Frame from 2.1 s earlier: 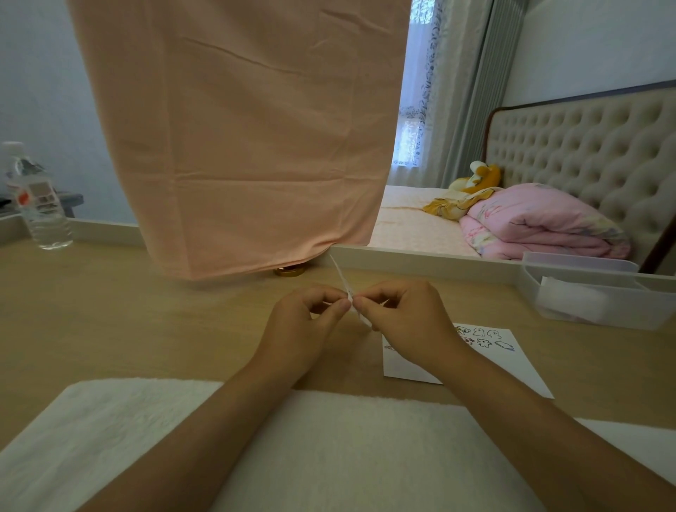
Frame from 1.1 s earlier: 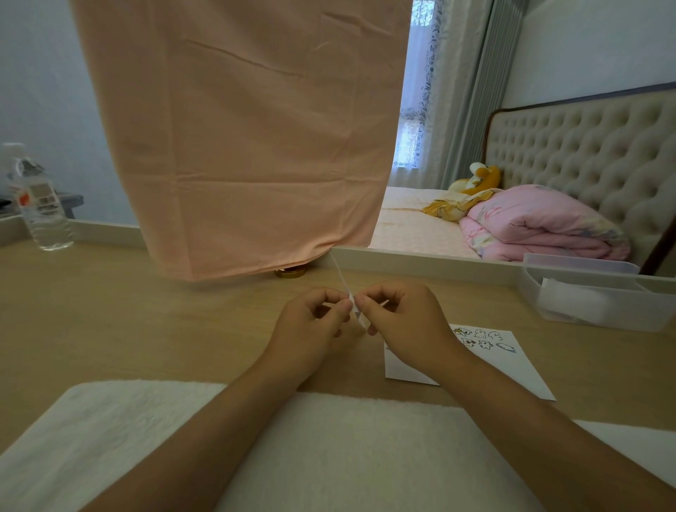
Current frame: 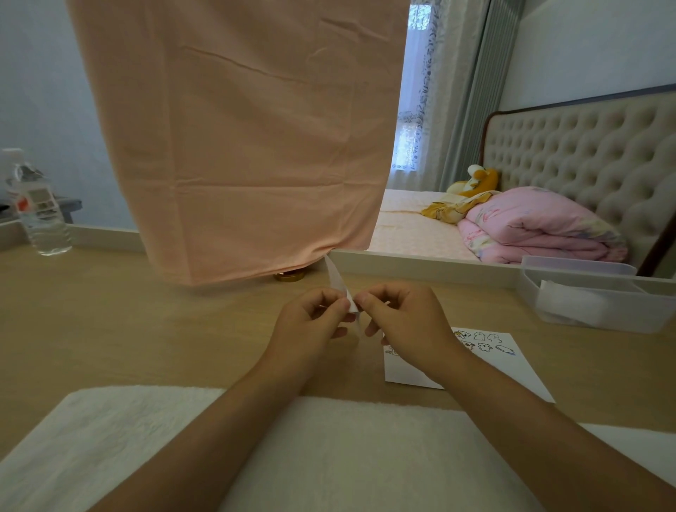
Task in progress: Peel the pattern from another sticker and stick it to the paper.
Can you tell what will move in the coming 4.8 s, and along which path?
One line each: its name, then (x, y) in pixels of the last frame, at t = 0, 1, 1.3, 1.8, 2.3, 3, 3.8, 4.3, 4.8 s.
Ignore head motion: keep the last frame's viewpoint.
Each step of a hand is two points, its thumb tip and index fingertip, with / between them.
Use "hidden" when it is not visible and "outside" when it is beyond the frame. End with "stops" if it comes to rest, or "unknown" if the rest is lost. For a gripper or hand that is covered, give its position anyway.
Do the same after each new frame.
cartoon sticker sheet: (342, 289) (336, 281) (338, 283) (348, 287) (360, 298) (358, 295) (347, 324) (340, 326) (336, 325)
left hand: (343, 299)/(354, 302) (341, 297)/(352, 305) (342, 297)/(352, 307) (349, 310)/(354, 298) (338, 301)/(354, 286) (338, 298)/(352, 286) (337, 296)/(350, 285) (328, 296)/(343, 282) (319, 295)/(336, 279)
right hand: (361, 294)/(355, 304) (349, 300)/(348, 297) (354, 300)/(349, 299) (357, 296)/(355, 298) (352, 293)/(352, 295) (357, 292)/(353, 286) (360, 288)/(357, 292) (364, 291)/(359, 296) (371, 294)/(366, 305)

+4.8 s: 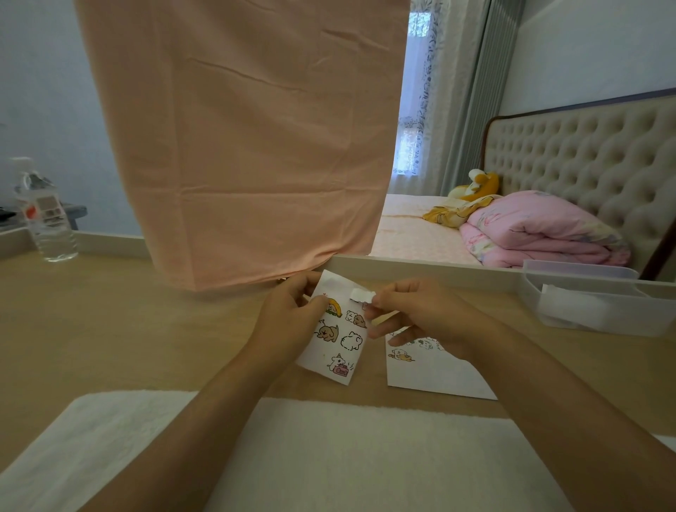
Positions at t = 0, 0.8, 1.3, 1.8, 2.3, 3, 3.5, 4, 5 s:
cartoon sticker sheet: (338, 329) (312, 342) stops
small cartoon sticker: (362, 296) (358, 281) (347, 319) (352, 327) (387, 319) (422, 345) (417, 350) (418, 350) (425, 347)
left hand: (321, 299)/(338, 284) (344, 294)/(344, 301) (341, 314)/(350, 325) (341, 319)/(351, 332) (349, 304)/(363, 308) (405, 360)/(406, 337) (407, 358)/(410, 331) (405, 362)/(415, 344) (407, 362)/(405, 354)
right hand: (373, 298)/(367, 309) (370, 292)/(371, 297) (348, 330)/(351, 312) (358, 324)/(357, 322) (394, 319)/(393, 320) (415, 345)/(431, 353) (416, 348)/(429, 356) (408, 346)/(440, 343) (443, 365)/(419, 349)

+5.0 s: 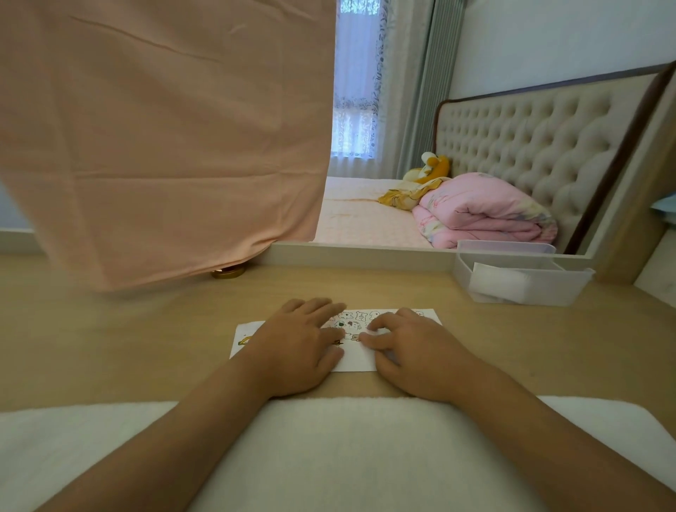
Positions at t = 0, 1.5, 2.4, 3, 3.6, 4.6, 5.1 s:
cartoon sticker sheet: (245, 337) (245, 337) (269, 349) (290, 329) (294, 320) (289, 315) (278, 322)
small cartoon sticker: hidden hidden hidden (290, 285) (287, 276) (287, 270) (300, 275)
small white animal sticker: hidden hidden hidden (273, 345) (289, 335) (290, 335) (270, 343)
left hand: (338, 349)/(340, 341) (338, 338)/(346, 329) (280, 360)/(273, 313) (273, 290)/(280, 293) (279, 283)/(292, 280) (279, 285)/(291, 280) (271, 291)/(286, 274)
right hand: (374, 348)/(353, 334) (357, 342)/(344, 319) (277, 331)/(281, 304) (298, 278)/(296, 258) (291, 275)/(285, 267) (295, 269)/(293, 273) (302, 271)/(299, 283)

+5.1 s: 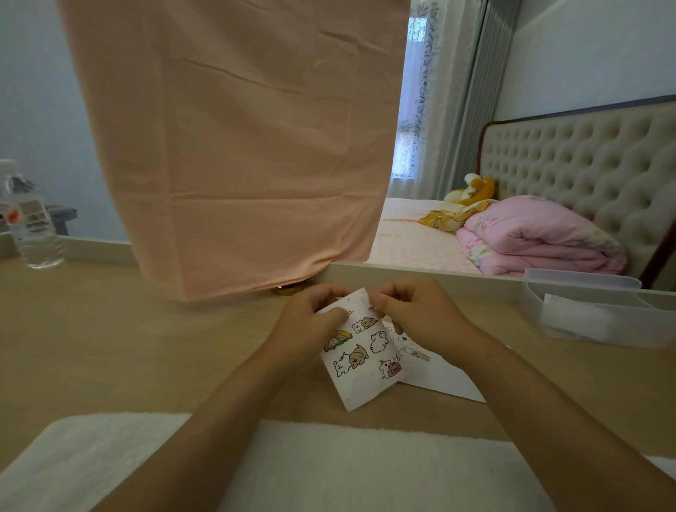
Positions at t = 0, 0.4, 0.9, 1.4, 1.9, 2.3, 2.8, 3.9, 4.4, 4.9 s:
cartoon sticker sheet: (359, 347) (353, 351) (357, 367) stops
small cartoon sticker: (372, 299) (371, 298) (360, 301) (357, 322) (363, 327) (434, 337) (455, 354) (455, 360) (455, 362) hidden
small white animal sticker: (342, 366) (338, 366) (332, 376) (332, 376) (332, 376) hidden hidden hidden hidden hidden
left hand: (342, 314)/(357, 297) (334, 317)/(351, 301) (352, 293)/(359, 312) (350, 317)/(354, 331) (347, 308)/(362, 325) (391, 346)/(405, 331) (440, 373)/(434, 343) (431, 375)/(449, 356) (443, 374)/(454, 362) (447, 374)/(457, 365)
right hand: (373, 295)/(370, 307) (380, 296)/(377, 309) (369, 297)/(370, 299) (358, 312)/(355, 296) (368, 321)/(367, 324) (436, 331)/(437, 338) (454, 352)/(461, 359) (463, 340)/(461, 340) (472, 372)/(447, 359) (469, 373)/(442, 350)

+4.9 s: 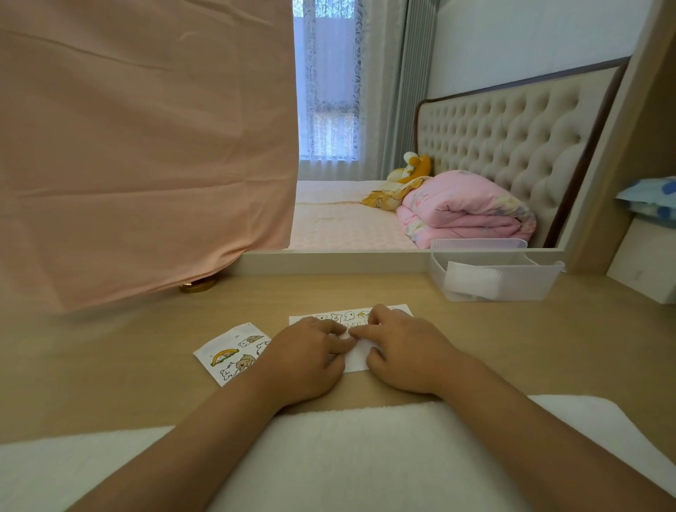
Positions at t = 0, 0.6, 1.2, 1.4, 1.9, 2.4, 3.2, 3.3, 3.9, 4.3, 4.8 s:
cartoon sticker sheet: (235, 353) (235, 353) (235, 353) (235, 353) (241, 363) (234, 326) (219, 313) (219, 313) (213, 329) (213, 328) (209, 316)
left hand: (341, 350)/(360, 340) (342, 347)/(356, 327) (330, 329)/(340, 316) (284, 330)/(296, 311) (255, 380)/(252, 333) (238, 334)/(216, 311) (241, 332)/(243, 329) (242, 332)/(244, 328) (237, 331)/(246, 327) (237, 333)/(241, 329) (232, 313)/(242, 319)
right hand: (367, 346)/(345, 327) (369, 345)/(347, 329) (354, 338)/(343, 324) (325, 334)/(316, 319) (257, 376)/(250, 331) (279, 328)/(264, 313) (246, 320)/(240, 307) (247, 317)/(242, 307) (244, 318)/(236, 316) (247, 315)/(238, 315) (238, 318)/(238, 313)

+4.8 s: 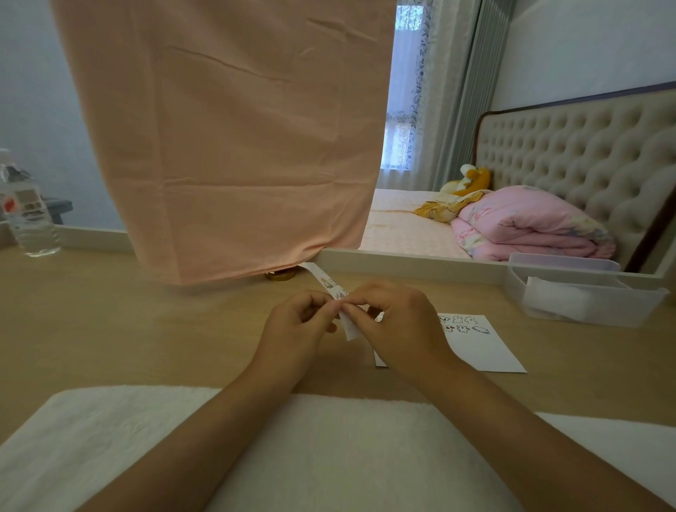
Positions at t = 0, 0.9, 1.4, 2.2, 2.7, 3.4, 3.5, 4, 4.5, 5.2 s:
small white animal sticker: hidden (344, 303) (351, 303) (355, 307) (352, 308) (345, 304) (347, 304) (360, 310) (358, 308) (359, 295)
left hand: (336, 300)/(343, 306) (338, 305)/(347, 305) (332, 305)/(339, 308) (326, 307)/(333, 315) (347, 292)/(352, 301) (342, 299)/(342, 292) (348, 300)/(349, 294) (343, 303)/(345, 292) (341, 306)/(341, 291) (351, 288)/(329, 242)
right hand: (342, 305)/(340, 300) (346, 300)/(343, 299) (357, 298)/(352, 310) (362, 304)/(355, 312) (355, 299)/(346, 302) (344, 292)/(347, 295) (347, 293)/(348, 297) (362, 302)/(357, 309) (362, 301)/(353, 306) (362, 294)/(360, 294)

